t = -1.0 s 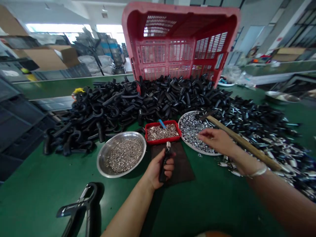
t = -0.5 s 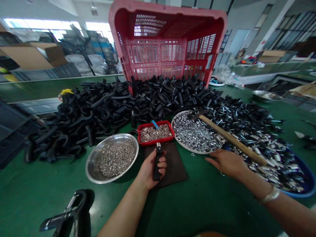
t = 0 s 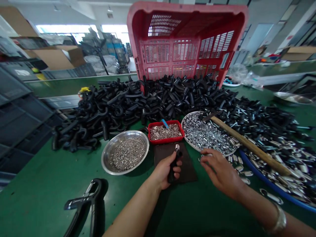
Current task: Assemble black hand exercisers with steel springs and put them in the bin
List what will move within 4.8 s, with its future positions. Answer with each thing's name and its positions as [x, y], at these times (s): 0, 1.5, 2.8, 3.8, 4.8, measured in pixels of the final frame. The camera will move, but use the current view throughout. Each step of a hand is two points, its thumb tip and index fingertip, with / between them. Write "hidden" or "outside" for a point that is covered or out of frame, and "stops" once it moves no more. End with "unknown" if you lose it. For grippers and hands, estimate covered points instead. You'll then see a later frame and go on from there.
black exerciser handle with steel spring: [174, 163] [166, 164] [166, 166] [159, 162] [161, 154]
adjusting screw with black knob: hidden hidden [177, 153] [164, 172] [171, 150]
small metal nut: [200, 159] [163, 150] [165, 150] hidden hidden
left hand: [175, 152]/[181, 157] [168, 148]/[172, 149] [165, 148]/[172, 155] [156, 164]/[164, 166] [167, 148]/[166, 152]
right hand: [203, 163]/[199, 162] [208, 133]/[204, 131] [182, 153]/[179, 150] [172, 177]/[165, 173] [170, 149]/[175, 156]

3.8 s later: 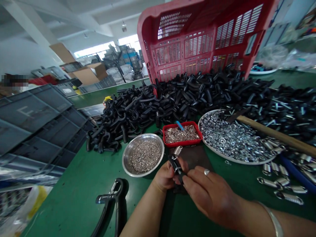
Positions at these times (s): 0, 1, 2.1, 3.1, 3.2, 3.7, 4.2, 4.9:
black exerciser handle with steel spring: [176, 166] [178, 157] [186, 159] [189, 159] stops
adjusting screw with black knob: [182, 178] [188, 153] [194, 161] [192, 165] stops
wooden-handled hammer: [274, 135] [274, 135] [274, 135] [278, 131] [278, 132] [295, 139] [264, 163] [259, 163]
left hand: [172, 169]/[181, 171] [184, 152]/[183, 155] [198, 166]/[189, 159] [187, 136]/[186, 135] [185, 135]/[183, 134] [187, 136]/[186, 134] [186, 135]/[186, 135] [189, 148]/[187, 149]
right hand: [190, 185]/[182, 180] [187, 153]/[194, 161] [192, 153]/[198, 173] [271, 134]/[270, 133] [267, 135]/[271, 135] [268, 137]/[265, 136] [237, 148]/[237, 150] [234, 156]/[231, 154]

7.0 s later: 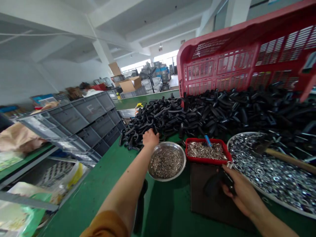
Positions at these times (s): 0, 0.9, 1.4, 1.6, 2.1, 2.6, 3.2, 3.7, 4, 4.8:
black exerciser handle with steel spring: [223, 178] [225, 183] [224, 185] [220, 184] [224, 186] [218, 188] [215, 192] stops
curved black exerciser handle: [150, 134] [205, 167] [211, 168] [212, 172] [215, 172] [213, 173] [211, 176] stops
left hand: [160, 135]/[155, 132] [214, 162]/[220, 170] [215, 168]/[216, 167] [213, 170]/[219, 176] [246, 210]/[212, 165] [235, 207]/[213, 163] [226, 191]/[211, 160] [199, 152]/[198, 150] [200, 151]/[199, 150] [207, 176]/[210, 177]
right hand: [222, 165]/[222, 172] [226, 177]/[219, 173] [223, 175]/[220, 176] [220, 177]/[220, 182] [219, 168]/[212, 170] [222, 162]/[223, 174] [208, 152]/[206, 152] [214, 155]/[211, 155] [222, 173]/[222, 176] [232, 187]/[221, 175]

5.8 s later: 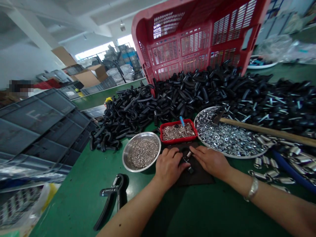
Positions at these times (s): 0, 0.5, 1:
left hand: [189, 165]/[183, 155] [192, 176]/[181, 148] [192, 180]/[182, 148]
right hand: [196, 155]/[190, 148] [249, 132]/[246, 127] [250, 131]/[258, 126]

